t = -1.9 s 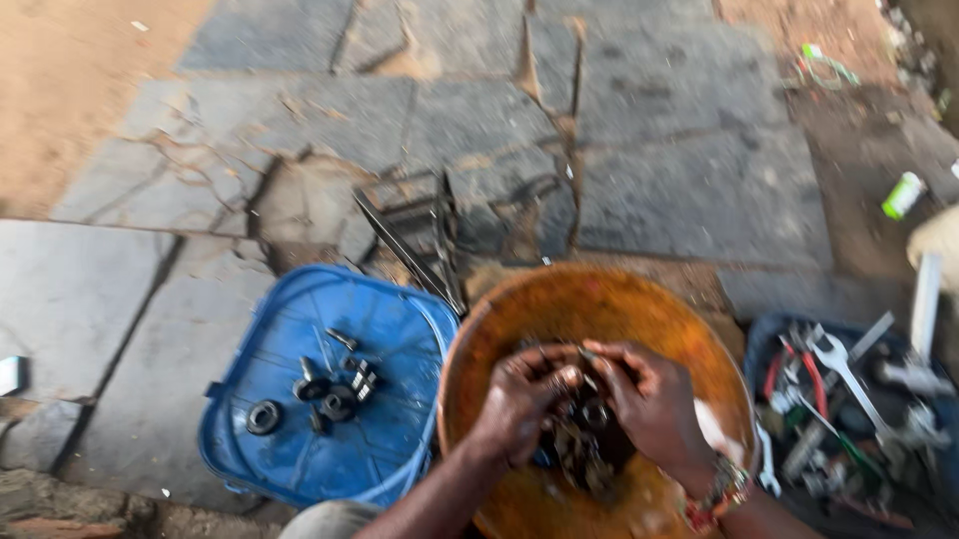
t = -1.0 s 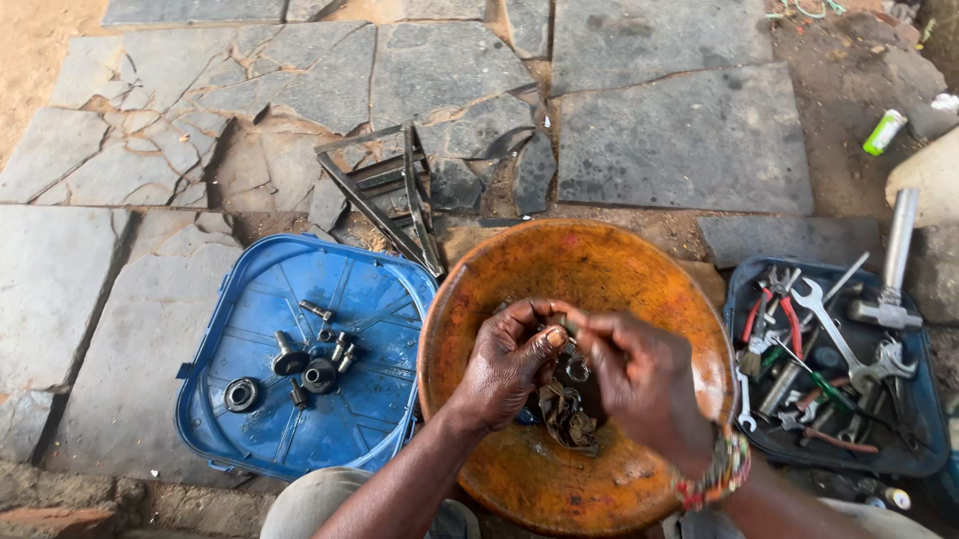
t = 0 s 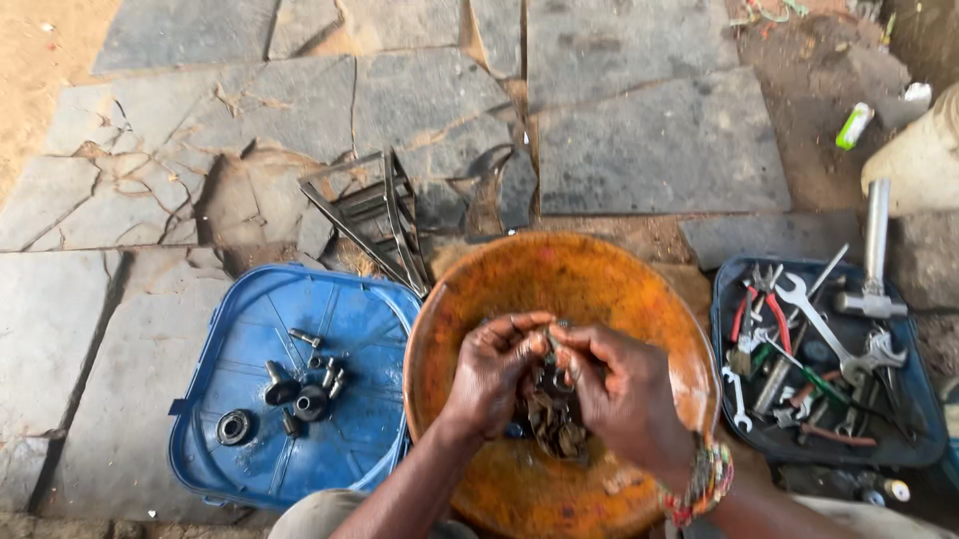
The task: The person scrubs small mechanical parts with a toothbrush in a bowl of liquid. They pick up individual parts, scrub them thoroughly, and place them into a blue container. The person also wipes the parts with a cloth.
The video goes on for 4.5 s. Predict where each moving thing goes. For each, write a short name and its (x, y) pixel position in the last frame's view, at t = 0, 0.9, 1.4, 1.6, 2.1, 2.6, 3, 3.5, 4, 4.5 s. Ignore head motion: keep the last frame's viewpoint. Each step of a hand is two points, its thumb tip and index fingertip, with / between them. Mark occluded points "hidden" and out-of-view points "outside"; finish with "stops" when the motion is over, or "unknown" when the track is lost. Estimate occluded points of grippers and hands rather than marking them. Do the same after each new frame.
small cylindrical metal part: (545, 335) (538, 320) stops
dirty toothbrush: (557, 344) hidden hidden (555, 330) (545, 332) (558, 322) (551, 323) (566, 318) (557, 320) (546, 325)
left hand: (545, 332)/(549, 314) (537, 329)/(545, 315) (532, 325)/(541, 313) (526, 321)/(541, 313) (533, 321)/(553, 314) (536, 324)/(545, 314) (531, 323)/(540, 317) (524, 314)/(542, 311) stops
right hand: (574, 334)/(567, 326) (562, 333)/(549, 318) (560, 329)/(552, 318) (559, 324)/(554, 307) (549, 336)/(542, 322) (563, 328)/(553, 321) (561, 334)/(549, 324) (568, 330)/(561, 308) (562, 331)/(555, 312) (554, 325)/(547, 307)

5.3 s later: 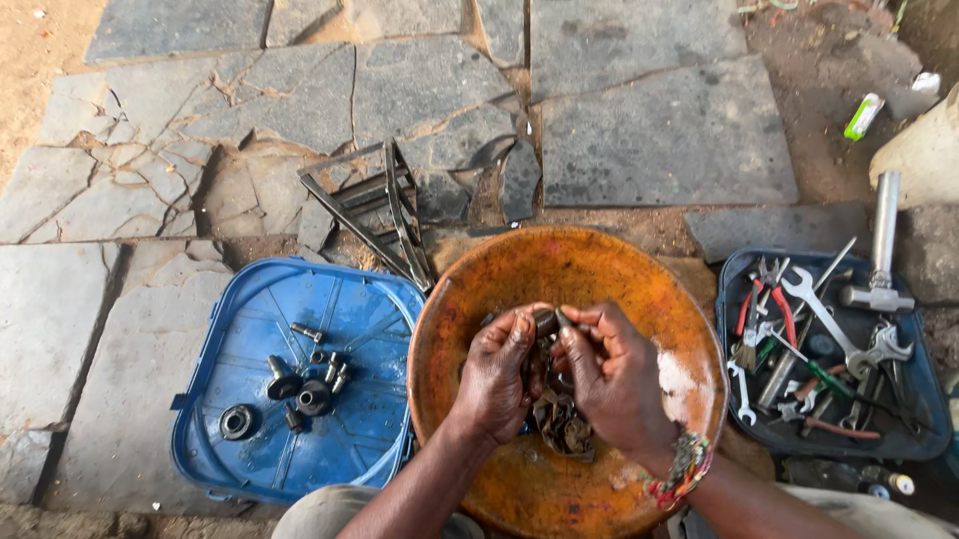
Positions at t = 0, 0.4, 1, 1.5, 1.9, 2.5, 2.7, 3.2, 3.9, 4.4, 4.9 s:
small cylindrical metal part: (545, 320) (540, 316) (550, 322) (544, 316) (551, 317) (547, 326) (542, 330) (534, 337) (540, 336) (534, 334) (530, 334)
dirty toothbrush: (566, 325) (548, 332) (571, 322) (554, 324) (557, 335) (580, 351) (571, 342) (572, 347) (574, 353) (562, 337) (555, 347)
left hand: (528, 317)/(552, 312) (530, 315)/(552, 316) (529, 318)/(556, 315) (536, 320)/(557, 316) (531, 311)/(546, 308) (565, 346)/(554, 318) (564, 350)/(550, 327) (554, 352)/(548, 333) (558, 362)/(553, 335) (553, 362)/(546, 334) (546, 358)/(540, 334)
right hand: (566, 337)/(564, 320) (557, 342)/(552, 330) (573, 332)/(565, 314) (562, 330)/(554, 323) (573, 316)/(564, 306) (578, 316)/(571, 302) (564, 338)/(555, 323) (558, 344)/(549, 329) (575, 332)/(564, 317) (566, 335)/(558, 325) (559, 353)/(549, 340)

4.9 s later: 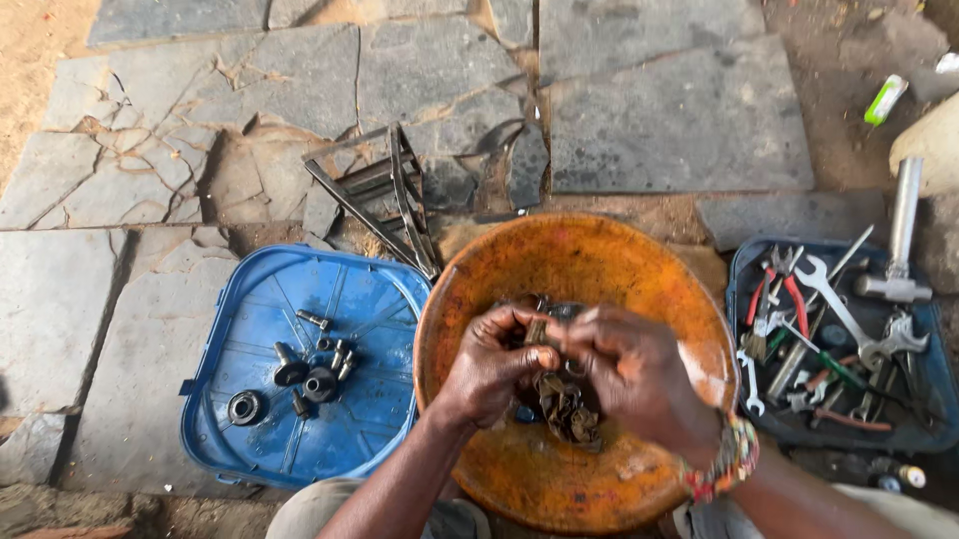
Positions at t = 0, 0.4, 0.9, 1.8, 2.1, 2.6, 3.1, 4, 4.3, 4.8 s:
small cylindrical metal part: (536, 332) (532, 341) (536, 346) (545, 338) (547, 345) (545, 340) (550, 342) (544, 321) (548, 324) (541, 313)
dirty toothbrush: (562, 346) (555, 352) (556, 357) (564, 337) (565, 338) (563, 340) (582, 350) (567, 333) (563, 337) (553, 324)
left hand: (553, 357)/(547, 332) (551, 356)/(548, 332) (557, 365)/(554, 338) (559, 362)/(555, 330) (559, 370)/(559, 341) (561, 370)/(559, 340) (564, 365)/(561, 331) (546, 340)/(553, 319) (541, 331)/(553, 317) (536, 310)/(548, 304)
right hand: (566, 353)/(555, 340) (564, 348)/(552, 342) (561, 355)/(551, 342) (574, 346)/(559, 332) (576, 341)/(565, 329) (574, 347)/(557, 335) (590, 330)/(576, 312) (578, 343)/(568, 332) (574, 337)/(567, 324) (561, 328)/(561, 309)

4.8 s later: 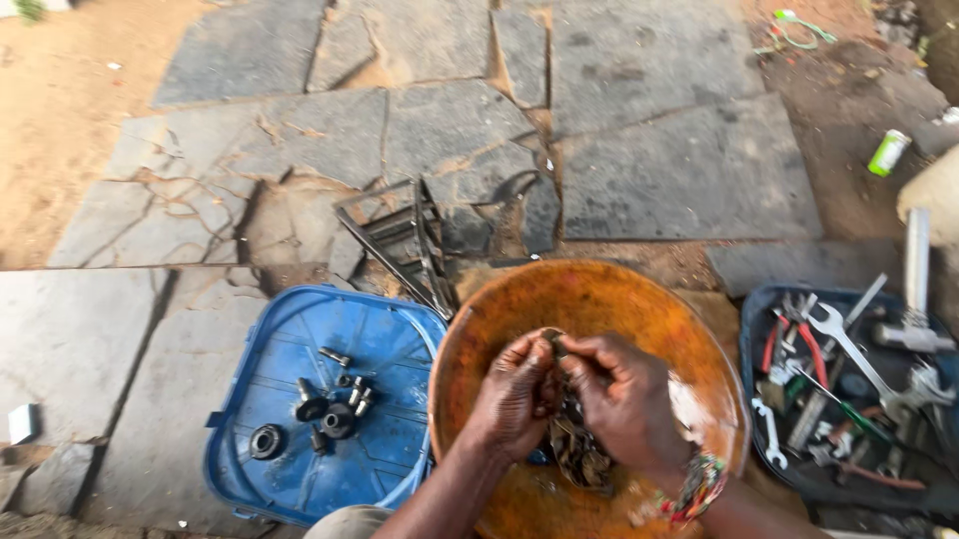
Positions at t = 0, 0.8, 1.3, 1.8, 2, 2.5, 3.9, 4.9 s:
small cylindrical metal part: (553, 346) (559, 346) (576, 380) (563, 387) (546, 400) (542, 373) (540, 336) (517, 331)
dirty toothbrush: (563, 355) (575, 351) (592, 386) (579, 397) (570, 408) (551, 434) (551, 363) hidden
dark greasy cloth: (578, 454) (578, 454) (578, 454) (578, 454) (578, 454) (578, 454) (578, 454) (575, 409)
left hand: (549, 343)/(560, 337) (550, 342)/(564, 345) (565, 367)/(578, 375) (538, 380)/(558, 396) (532, 387)/(556, 404) (529, 365)/(551, 373) (520, 329)/(545, 317) (509, 315)/(513, 315)
right hand: (572, 359)/(571, 341) (580, 362)/(578, 342) (590, 390)/(589, 370) (577, 408)/(574, 391) (571, 430)/(569, 409) (550, 389)/(549, 370) (555, 348)/(547, 335) (575, 405)/(558, 381)

